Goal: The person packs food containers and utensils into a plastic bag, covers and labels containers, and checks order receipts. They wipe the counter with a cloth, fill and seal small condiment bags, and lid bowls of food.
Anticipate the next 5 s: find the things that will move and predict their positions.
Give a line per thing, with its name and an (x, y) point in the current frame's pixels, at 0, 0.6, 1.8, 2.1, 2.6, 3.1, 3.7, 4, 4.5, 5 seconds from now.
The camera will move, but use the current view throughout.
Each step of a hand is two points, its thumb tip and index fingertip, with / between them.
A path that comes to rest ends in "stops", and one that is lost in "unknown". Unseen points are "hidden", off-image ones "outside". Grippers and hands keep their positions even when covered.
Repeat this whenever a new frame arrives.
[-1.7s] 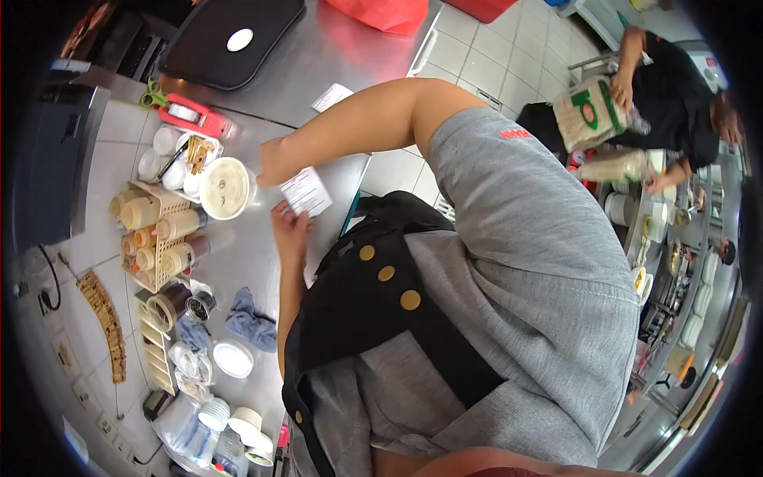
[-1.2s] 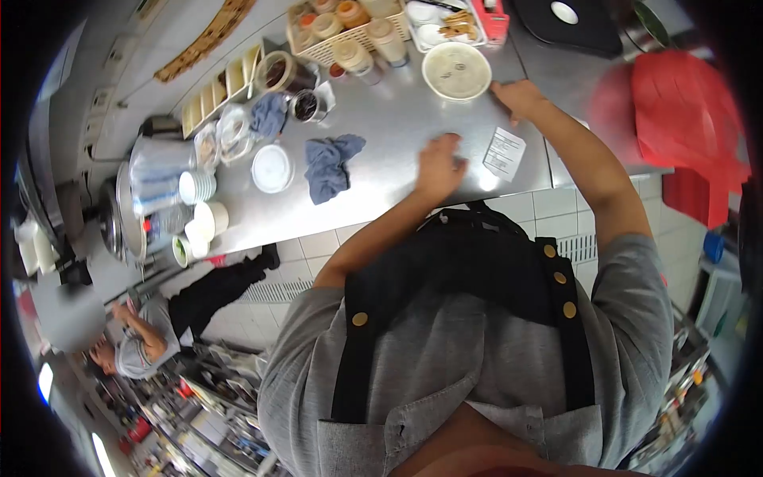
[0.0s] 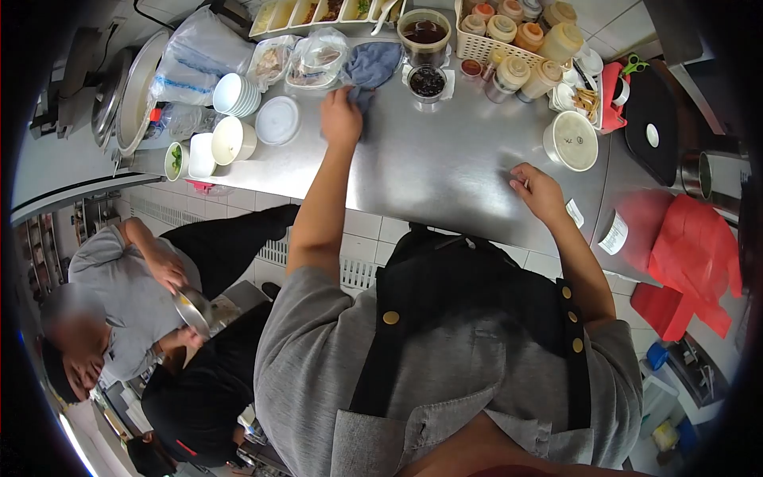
blue cleaning cloth: (360, 100) (346, 119) (363, 123) (365, 150) (391, 135) (329, 226) (367, 198) (463, 216) (225, 216) (331, 143)
left hand: (351, 103)/(351, 88) (381, 99)/(381, 86) (368, 97)/(377, 84) (392, 152)/(406, 151) (415, 120)/(433, 111) (341, 245)/(344, 249) (402, 156)/(397, 147) (497, 248)/(512, 245) (250, 198)/(247, 193) (334, 153)/(328, 134)
right hand: (515, 184)/(518, 173) (525, 205)/(528, 194) (529, 212)/(532, 203) (530, 214)/(533, 204) (530, 219)/(533, 210) (524, 212)/(525, 203) (528, 224)/(528, 214) (539, 226)/(539, 217) (536, 225)/(536, 216) (533, 227)/(536, 217)

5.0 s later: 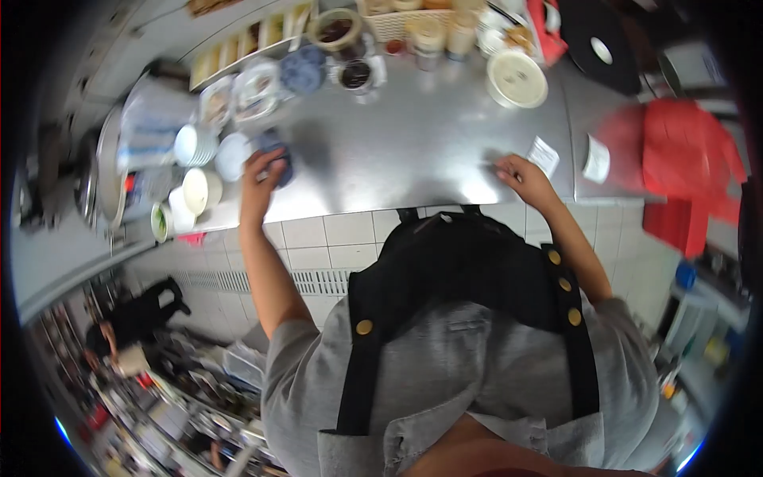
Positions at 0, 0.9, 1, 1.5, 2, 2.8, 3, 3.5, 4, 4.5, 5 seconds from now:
blue cleaning cloth: (275, 157) (265, 163) (264, 163) (305, 153) (363, 207) (263, 341) (245, 324) (300, 307) (339, 297) (344, 297) (291, 375)
white paper bowl: (202, 191) (284, 150) (314, 157) (415, 147) (352, 210) (228, 299) (219, 331) (259, 330) (310, 300) (333, 313) (234, 296)
left hand: (282, 166)/(274, 151) (285, 194)/(295, 183) (311, 202)/(321, 192) (314, 151)/(292, 137) (363, 233)/(375, 220) (262, 344)/(259, 328) (241, 331)/(224, 320) (284, 306)/(264, 295) (320, 308)/(326, 291) (322, 284)/(311, 269) (292, 380)/(290, 369)
right hand: (501, 175)/(501, 165) (375, 198)/(372, 167) (370, 191)/(367, 154) (446, 152)/(447, 135) (373, 186)/(374, 179) (241, 294)/(213, 271) (239, 327)/(209, 306) (284, 334)/(246, 309) (347, 314)/(305, 273) (362, 316)/(323, 293) (240, 286)/(226, 262)

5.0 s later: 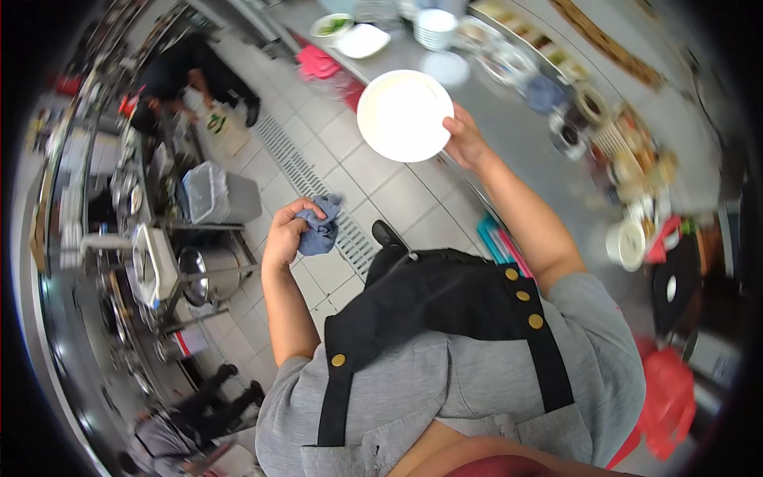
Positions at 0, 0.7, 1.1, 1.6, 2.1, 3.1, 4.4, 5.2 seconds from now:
blue cleaning cloth: (318, 225) (221, 136) (193, 157) (177, 174) (174, 185) (268, 124) (500, 142) (516, 142)
white paper bowl: (405, 116) (222, 131) (200, 83) (145, 159) (136, 167) hidden hidden hidden
left hand: (307, 231)/(321, 221) (215, 134)/(211, 121) (189, 156)/(188, 154) (174, 171)/(171, 171) (168, 176)/(166, 183) (254, 115)/(255, 122) (507, 133)/(518, 140) unknown
right hand: (445, 118)/(422, 96) (214, 135)/(210, 115) (199, 94)/(186, 84) (135, 144)/(140, 149) (125, 159)/(133, 160) (221, 202)/(219, 215) (415, 293)/(415, 298) (523, 283)/(521, 281)

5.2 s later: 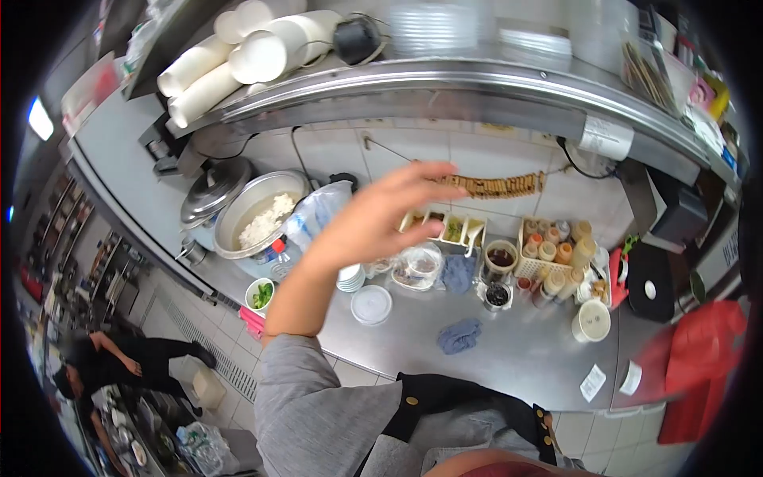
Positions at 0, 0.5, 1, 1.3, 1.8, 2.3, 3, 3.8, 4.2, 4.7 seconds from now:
white paper bowl: hidden (221, 77) (245, 61) (245, 59) (162, 133) (107, 258) (85, 386) (86, 396) (84, 400) (88, 417)
left hand: (442, 229)/(461, 193) (235, 100)/(227, 78) (255, 70)/(228, 40) (250, 75)/(230, 46) (158, 157)/(130, 133) (123, 278)/(87, 268) (117, 415)/(109, 404) (113, 427)/(115, 435) (118, 430)/(121, 439) (125, 444)/(130, 455)
right hand: (530, 411)/(528, 411) (470, 381)/(468, 384) (204, 116)/(212, 99) (208, 46)/(226, 44) (164, 96)/(189, 76) (116, 252)/(114, 247) (113, 394)/(113, 394) (117, 409)/(117, 410) (118, 416)/(117, 417) (169, 408)/(164, 406)

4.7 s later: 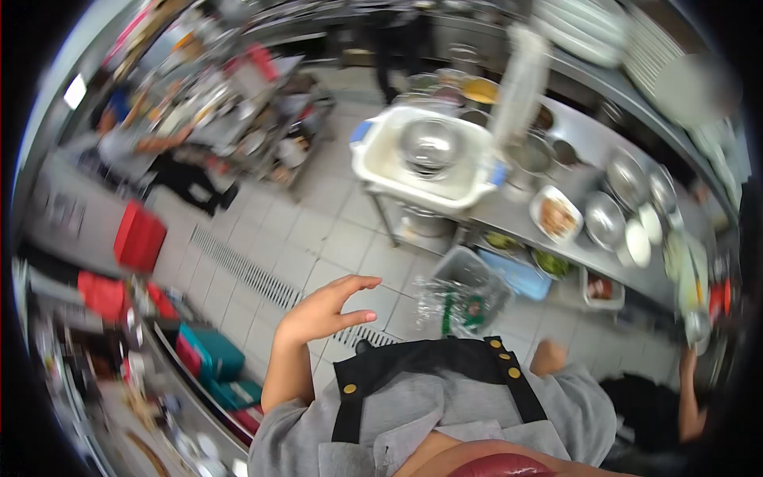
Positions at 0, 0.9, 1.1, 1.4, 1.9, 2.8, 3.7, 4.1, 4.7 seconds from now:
left hand: (376, 318)/(379, 282) (150, 338)/(147, 328) (128, 327)/(126, 322) (127, 342)/(130, 343) (168, 393)/(167, 396) (144, 342)/(142, 350) (148, 337)/(148, 345) stops
right hand: (542, 335)/(552, 334) (290, 270)/(293, 270) (251, 251)/(253, 252) (195, 245)/(197, 245) (191, 285)/(194, 282) (153, 294)/(154, 292) (147, 312)/(146, 309) (145, 309)/(144, 307) (144, 305)/(142, 306)

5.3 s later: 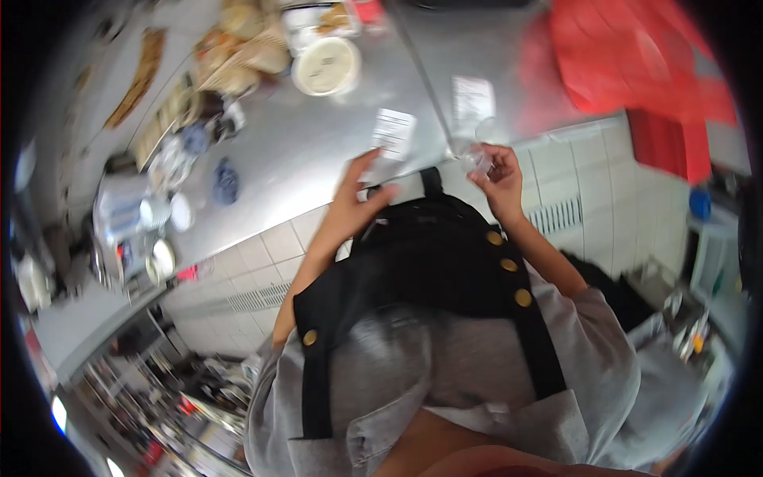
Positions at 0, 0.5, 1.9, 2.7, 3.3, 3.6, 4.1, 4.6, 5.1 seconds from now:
small clear sauce cup with hinged lid: (476, 155) (282, 184) (176, 167) (181, 161) (188, 155) (185, 155) (187, 151) (156, 128) (153, 124)
left hand: (394, 190)/(379, 154) (274, 201)/(260, 177) (166, 114)/(170, 113) (169, 114)/(172, 113) (154, 121)/(154, 118) (158, 112)/(160, 111) (160, 125)/(162, 123) (154, 130)/(156, 127) (129, 151)/(128, 146)
right hand: (472, 171)/(483, 149) (291, 168)/(292, 166) (177, 165)/(179, 164) (182, 158)/(184, 158) (189, 153)/(190, 151) (186, 153)/(187, 151) (186, 147)/(190, 145) (153, 123)/(158, 120) (150, 115)/(156, 113)

